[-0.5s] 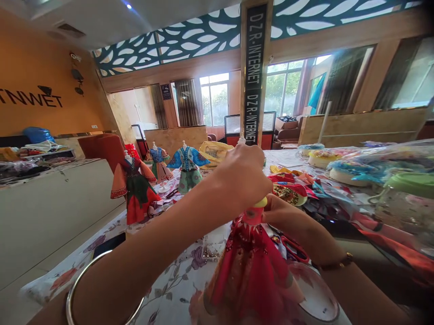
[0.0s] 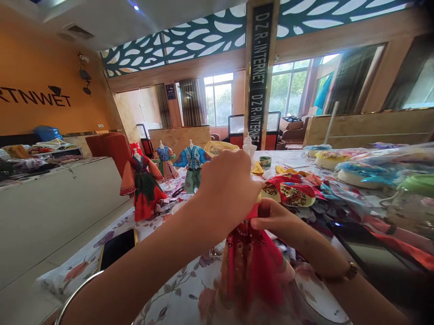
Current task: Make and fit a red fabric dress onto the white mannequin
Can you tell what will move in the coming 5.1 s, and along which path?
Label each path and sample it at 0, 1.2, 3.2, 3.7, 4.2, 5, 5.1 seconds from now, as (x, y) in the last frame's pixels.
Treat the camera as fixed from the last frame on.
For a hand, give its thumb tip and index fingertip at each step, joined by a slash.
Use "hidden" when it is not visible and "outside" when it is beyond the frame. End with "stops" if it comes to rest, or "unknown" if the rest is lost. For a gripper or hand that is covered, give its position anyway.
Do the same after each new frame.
white mannequin in red dress: (251, 246) (245, 243) (240, 224) (236, 218) (229, 218) (238, 219) (237, 221)
left hand: (258, 176)/(248, 173) (231, 230)/(237, 228) unknown
right hand: (251, 226)/(240, 217) (250, 239)/(232, 218) (237, 185)/(242, 175) (233, 178)/(236, 179) (233, 176)/(229, 179) (237, 175)/(237, 182) (238, 175)/(237, 180)

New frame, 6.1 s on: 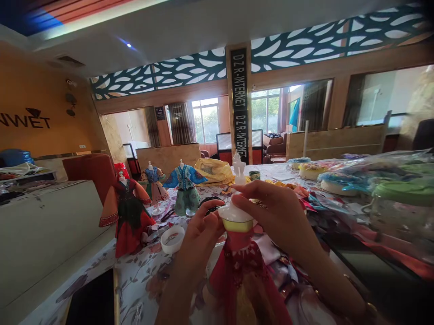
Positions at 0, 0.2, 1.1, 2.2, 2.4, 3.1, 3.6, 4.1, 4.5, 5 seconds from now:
white mannequin in red dress: (240, 260) (242, 260) (244, 264) (244, 267) (243, 268) (243, 270) (244, 266) (242, 267) (242, 267) (247, 262)
left hand: (223, 210)/(223, 204) (240, 224)/(223, 203) (233, 221)/(223, 207) (231, 215)/(220, 209) (231, 216)/(220, 209) (230, 221)/(217, 211) (229, 218)/(218, 211) (227, 230)/(217, 218) (231, 240)/(218, 227) (260, 277)/(237, 251)
right hand: (234, 197)/(232, 195) (234, 197)/(235, 199) (236, 199)/(238, 200) (237, 203)/(236, 199) (241, 217)/(234, 197) (248, 216)/(237, 202) (249, 215)/(238, 198) (236, 206)/(238, 202) (238, 199)/(233, 191) (242, 195)/(237, 187)

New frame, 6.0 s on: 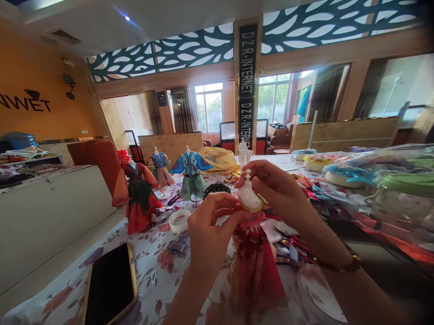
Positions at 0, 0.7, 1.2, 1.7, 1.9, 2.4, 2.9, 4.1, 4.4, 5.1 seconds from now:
white mannequin in red dress: (252, 237) (259, 234) (263, 238) (267, 235) (292, 224) (311, 226) (256, 236) (252, 216) stops
thin roll of white double-sided tape: (322, 292) (322, 292) (322, 292) (322, 292) (322, 292) (322, 292) (322, 292) (322, 292) (335, 285) (304, 230)
small clear plastic box of pins: (223, 240) (223, 240) (223, 240) (223, 240) (224, 245) (222, 237) (210, 235) stops
left hand: (246, 210)/(238, 201) (252, 213)/(254, 215) (250, 224)/(245, 220) (240, 259)/(230, 243) (227, 249)/(219, 238) (234, 259)/(241, 247) (219, 259)/(231, 249) (225, 257)/(233, 263) (284, 305)/(289, 297) (295, 242)/(288, 242)
right hand: (249, 178)/(244, 171) (249, 177)/(244, 171) (251, 178)/(245, 171) (262, 170)/(260, 164) (307, 145)/(306, 141) (326, 136)/(326, 136) (254, 169)/(252, 163) (312, 267)/(314, 271) (319, 260)/(319, 270) (300, 216)/(290, 224)

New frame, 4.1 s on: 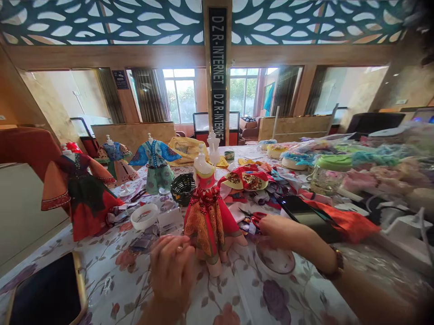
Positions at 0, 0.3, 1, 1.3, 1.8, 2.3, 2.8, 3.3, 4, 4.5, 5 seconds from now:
thin roll of white double-sided tape: (275, 255) (274, 252) (247, 212) (244, 209) (238, 211) (237, 216) (234, 218) (235, 221) (237, 223) (233, 219) (229, 218)
left hand: (185, 247)/(193, 251) (236, 278)/(242, 269) (249, 220)/(245, 222) (255, 223)/(248, 225) (256, 230)/(252, 213) (252, 230)/(251, 230) (250, 237)/(248, 224) (247, 231)/(247, 219) (245, 220)/(243, 219) (237, 216)/(234, 211) (235, 220)/(229, 209)
right hand: (266, 239)/(267, 242) (270, 233)/(270, 241) (254, 197)/(248, 206) (252, 197)/(241, 193) (245, 212)/(238, 195) (245, 215)/(245, 212) (246, 209)/(245, 215) (252, 204)/(249, 211) (252, 203)/(256, 204) (258, 209)/(258, 210) (261, 216)/(268, 221)

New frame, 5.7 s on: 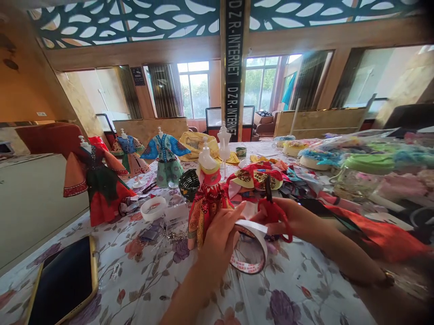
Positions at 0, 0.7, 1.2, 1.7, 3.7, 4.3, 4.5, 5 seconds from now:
thin roll of white double-sided tape: (248, 246) (237, 214) (240, 211) (240, 194) (232, 197) stops
red-handled scissors: (273, 209) (271, 211) (267, 211) (282, 203) (259, 231) (262, 234) (263, 235) (260, 233)
left hand: (237, 224)/(249, 201) (233, 216)/(228, 201) (238, 201)/(237, 189) (241, 180)/(241, 171) (232, 192)/(236, 184) (230, 192)/(234, 185) stops
right hand: (263, 233)/(263, 218) (248, 222)/(257, 213) (246, 219)/(255, 214) (257, 204)/(265, 208) (247, 232)/(260, 249) (250, 236)/(257, 250) (250, 238)/(259, 249) (247, 238)/(266, 249)

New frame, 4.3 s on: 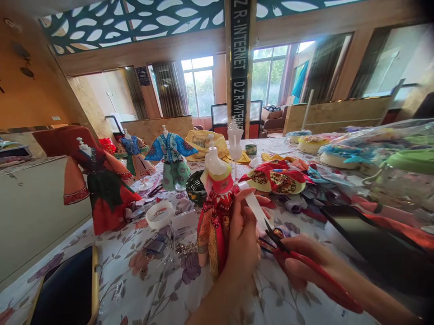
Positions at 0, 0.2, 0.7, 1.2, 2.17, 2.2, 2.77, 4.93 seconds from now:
thin roll of white double-sided tape: (252, 208) (252, 207) (252, 207) (253, 207) (253, 205) (254, 205) (261, 209) (263, 211)
left hand: (251, 201)/(255, 192) (251, 200)/(253, 191) (249, 200)/(253, 190) (249, 200)/(253, 190) (251, 201)/(252, 186) (252, 202)/(252, 186) (270, 208)/(258, 189) (272, 209)/(269, 199)
right hand: (280, 261)/(287, 276) (279, 264)/(289, 273) (278, 265)/(302, 278) (276, 264)/(304, 279) (275, 264)/(302, 277) stops

